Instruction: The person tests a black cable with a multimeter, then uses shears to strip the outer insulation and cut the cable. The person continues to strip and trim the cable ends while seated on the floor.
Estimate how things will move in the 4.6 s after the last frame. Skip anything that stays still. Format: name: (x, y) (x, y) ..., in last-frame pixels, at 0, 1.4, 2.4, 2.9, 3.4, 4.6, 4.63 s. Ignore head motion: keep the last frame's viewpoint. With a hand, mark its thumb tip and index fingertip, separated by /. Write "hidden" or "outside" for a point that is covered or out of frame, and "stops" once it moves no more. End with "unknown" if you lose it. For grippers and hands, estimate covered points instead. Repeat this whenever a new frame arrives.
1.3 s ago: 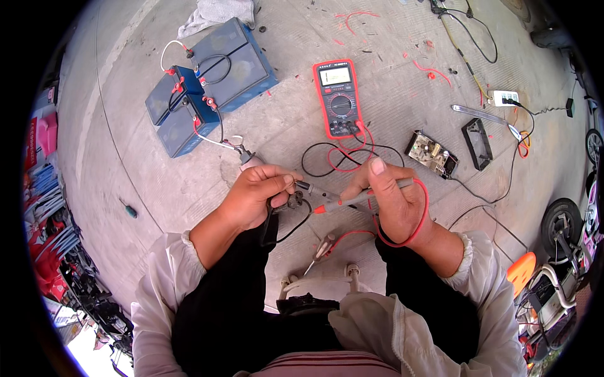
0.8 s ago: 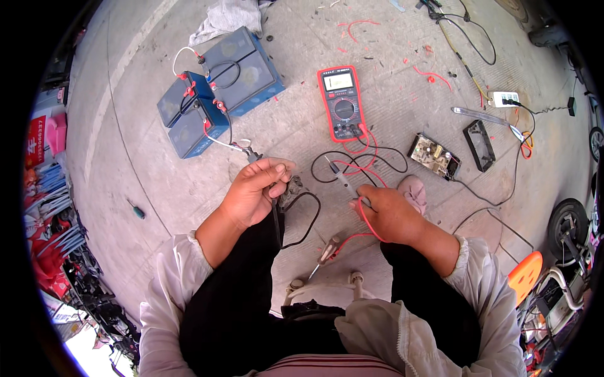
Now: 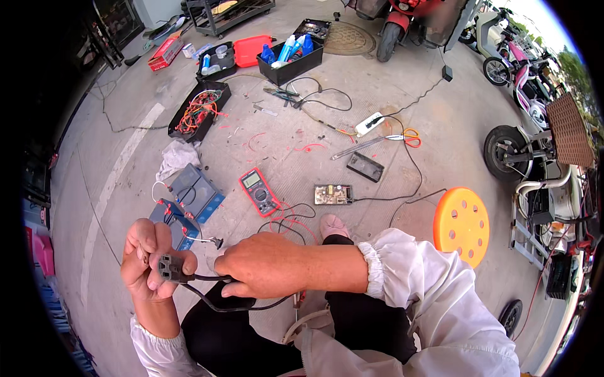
black power cable: (226, 309) (251, 335) (263, 344) (261, 329) (258, 323) (257, 317) (257, 317)
left hand: (142, 247)/(144, 247) (180, 253)/(192, 265) (164, 259)/(191, 254) (183, 266)/(189, 247) (181, 257)/(188, 242) (209, 286)/(211, 249) (204, 285)/(207, 247)
right hand: (232, 292)/(236, 273) (238, 317)/(252, 309) (239, 304)/(253, 297) (250, 280)/(254, 275) (249, 280)/(250, 273) (243, 279)/(242, 267) (244, 279)/(244, 268)

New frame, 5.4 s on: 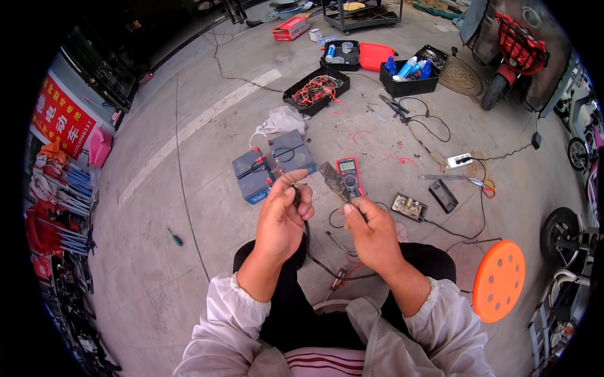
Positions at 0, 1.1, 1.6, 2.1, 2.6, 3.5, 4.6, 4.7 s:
black power cable: (335, 276) (324, 262) (325, 262) (324, 264) (324, 262) (327, 250) (343, 199) (351, 190)
left hand: (289, 187)/(306, 175) (329, 208)/(336, 210) (306, 193)/(320, 192) (298, 191)/(319, 189) (306, 194)/(321, 192) (323, 219)/(321, 230) (230, 157)/(241, 162) (246, 155)/(257, 159)
right hand: (347, 208)/(346, 213) (354, 201)/(349, 212) (348, 210)/(345, 200) (351, 203)/(346, 201) (349, 205)/(344, 202) (334, 226)/(336, 233) (435, 139)/(428, 141) (435, 134)/(429, 137)

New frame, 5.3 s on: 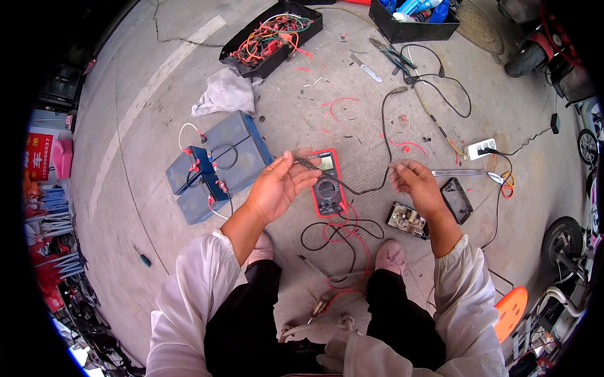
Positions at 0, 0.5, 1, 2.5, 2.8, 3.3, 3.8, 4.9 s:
black power cable: (380, 187) (380, 184) (385, 186) (366, 188) (358, 184) (359, 178) (361, 180) (351, 175)
orange-handled shears: (503, 182) (503, 182) (503, 182) (503, 182) (503, 182) (503, 182) (486, 178) (441, 193)
left hand: (287, 150)/(310, 152) (291, 156)/(302, 154) (293, 164)/(304, 162) (260, 185)/(269, 179) (246, 187)/(255, 181) (239, 168)/(247, 161) (250, 163)/(257, 161) (220, 163)/(231, 160)
right hand: (401, 169)/(393, 170) (355, 274)/(358, 270) (340, 249)/(346, 251) (423, 264)/(420, 268) (478, 231)/(478, 228) (487, 188)/(487, 186) (481, 186)/(482, 175) (441, 190)/(437, 210)

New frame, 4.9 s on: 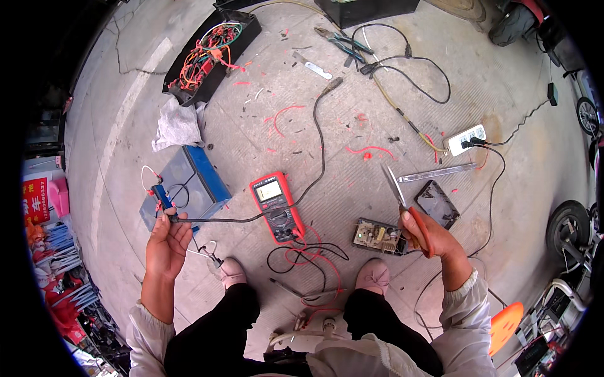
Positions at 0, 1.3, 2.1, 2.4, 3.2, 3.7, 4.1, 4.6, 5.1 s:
black power cable: (300, 200) (287, 190) (286, 188) (287, 185) (277, 190) (216, 213) (215, 222) (231, 294) (236, 278)
orange-handled shears: (408, 212) (326, 187) (326, 187) (330, 189) (335, 128) (310, 157) (295, 272) (322, 251) (336, 223)
left hand: (163, 216)/(172, 209) (156, 216)/(163, 208) (155, 215)/(163, 208) (155, 215)/(162, 208) (149, 214)/(157, 207) (122, 208)/(131, 211) (217, 249)/(232, 250) (280, 229)/(279, 231) (273, 209)/(275, 212)
right hand: (406, 211)/(407, 230) (324, 178)/(339, 207) (324, 180)/(340, 208) (330, 181)/(342, 214) (322, 123)/(349, 151) (306, 173)/(326, 175) (298, 294)/(309, 282) (328, 256)/(320, 261) (339, 224)/(325, 239)

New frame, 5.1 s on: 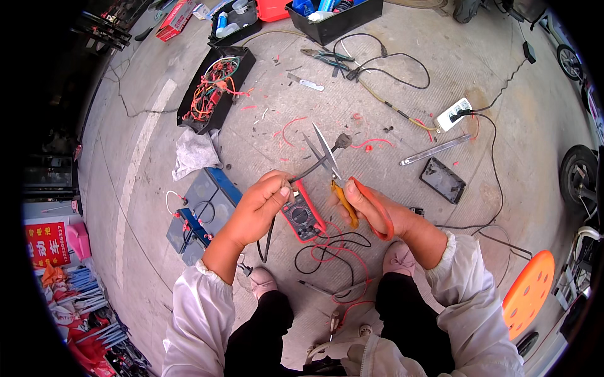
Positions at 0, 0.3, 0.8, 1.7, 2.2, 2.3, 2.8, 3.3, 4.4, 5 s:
black power cable: (264, 258) (275, 259) (276, 239) (261, 357) outside outside outside outside outside outside
orange-handled shears: (342, 184) (331, 199) (328, 177) (345, 287) (255, 359) outside outside outside outside outside
left hand: (289, 189)/(292, 195) (288, 187)/(293, 192) (288, 164)/(292, 172) (217, 276)/(231, 290) (196, 373)/(211, 367) outside outside outside outside outside
right hand: (344, 186)/(339, 212) (327, 207)/(332, 218) (318, 181)/(331, 191) (345, 293)/(356, 279) outside/(252, 340) outside/(248, 368) outside outside outside outside

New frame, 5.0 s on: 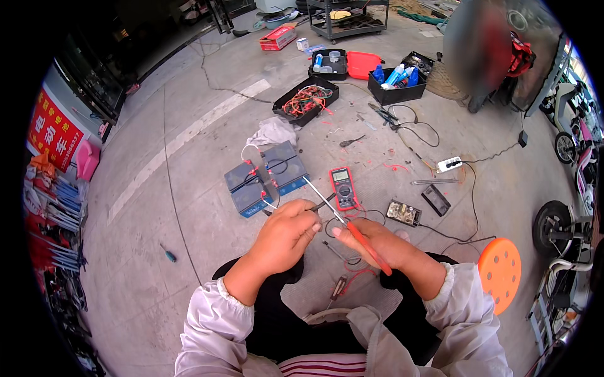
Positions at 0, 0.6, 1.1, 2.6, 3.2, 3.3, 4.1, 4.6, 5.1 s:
black power cable: (319, 206) (340, 289) (335, 268) (331, 269) (313, 277) (317, 277) (318, 270) (319, 249) (315, 234)
orange-handled shears: (345, 224) (334, 231) (349, 211) (342, 219) (334, 228) (335, 227) (348, 225) (344, 220) (332, 232)
left hand: (318, 226)/(316, 225) (293, 208)/(302, 223) (287, 195)/(298, 204) (316, 216)/(319, 217) (326, 220)/(302, 229) (326, 220)/(301, 230) (288, 200)/(294, 208) (311, 210)/(314, 208) (298, 203)/(296, 201)
right hand: (335, 232)/(351, 240) (323, 235)/(335, 255) (336, 216)/(346, 234) (331, 241)/(353, 212) (324, 244)/(345, 233) (324, 244)/(345, 233) (333, 234)/(350, 235) (331, 237)/(351, 214) (322, 250)/(343, 236)

